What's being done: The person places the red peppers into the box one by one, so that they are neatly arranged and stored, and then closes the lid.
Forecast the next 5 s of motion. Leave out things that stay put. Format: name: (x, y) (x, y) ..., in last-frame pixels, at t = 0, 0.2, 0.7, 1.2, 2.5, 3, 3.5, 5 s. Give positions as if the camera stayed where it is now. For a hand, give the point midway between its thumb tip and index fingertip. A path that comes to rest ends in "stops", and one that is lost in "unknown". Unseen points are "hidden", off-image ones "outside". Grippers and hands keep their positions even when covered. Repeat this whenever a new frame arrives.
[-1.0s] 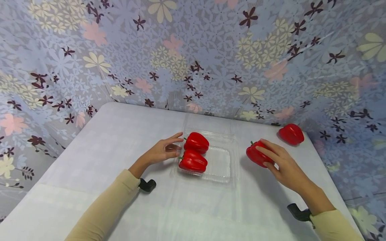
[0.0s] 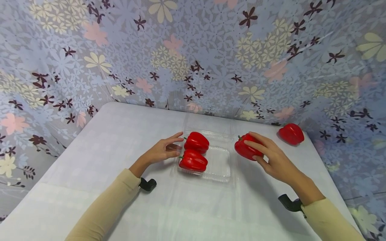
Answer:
red bell pepper: (250, 147) (240, 146) (224, 144) (224, 144) (220, 150) stops
right hand: (253, 151) (242, 151) (227, 148) (226, 147) (224, 151) (225, 151) (224, 151) (295, 127)

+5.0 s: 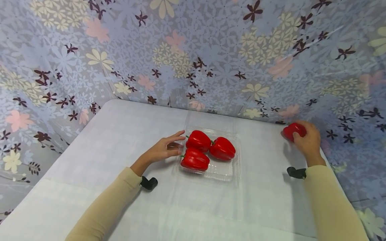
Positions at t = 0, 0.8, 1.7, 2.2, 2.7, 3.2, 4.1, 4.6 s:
red bell pepper: (295, 133) (297, 134) (295, 136) (291, 139) (284, 140) (271, 145) (260, 168) (259, 169)
right hand: (300, 126) (304, 131) (303, 132) (295, 133) (286, 134) (272, 141) (263, 170) (262, 171)

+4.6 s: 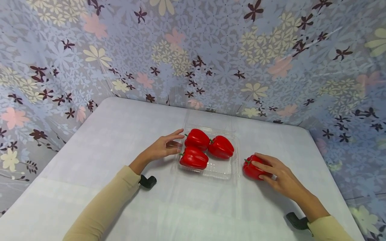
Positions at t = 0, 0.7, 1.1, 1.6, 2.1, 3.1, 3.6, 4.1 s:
red bell pepper: (258, 167) (258, 166) (249, 163) (229, 157) (222, 162) stops
right hand: (260, 170) (260, 168) (251, 166) (232, 160) (223, 165) stops

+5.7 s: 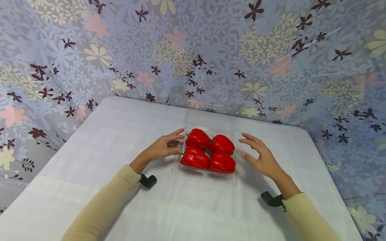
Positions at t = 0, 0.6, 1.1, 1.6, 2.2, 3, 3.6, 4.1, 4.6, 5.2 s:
right hand: (244, 147) (247, 126) (246, 121) (240, 122) (243, 116) (248, 108) (251, 108) (253, 112) (255, 114) (259, 116)

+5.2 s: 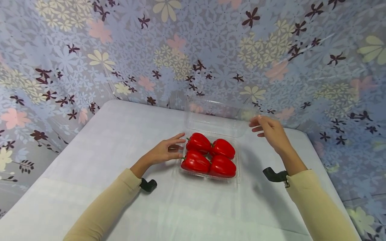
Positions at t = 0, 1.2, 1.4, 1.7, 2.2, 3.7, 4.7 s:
clear plastic clamshell box with hinged lid: (212, 143) (211, 147) (211, 147) (210, 147) (211, 149) stops
left hand: (190, 147) (177, 123) (181, 118) (187, 119) (188, 126) (186, 148) (184, 153)
right hand: (257, 119) (255, 132) (255, 133) (254, 135) (252, 142) (247, 160) (240, 165)

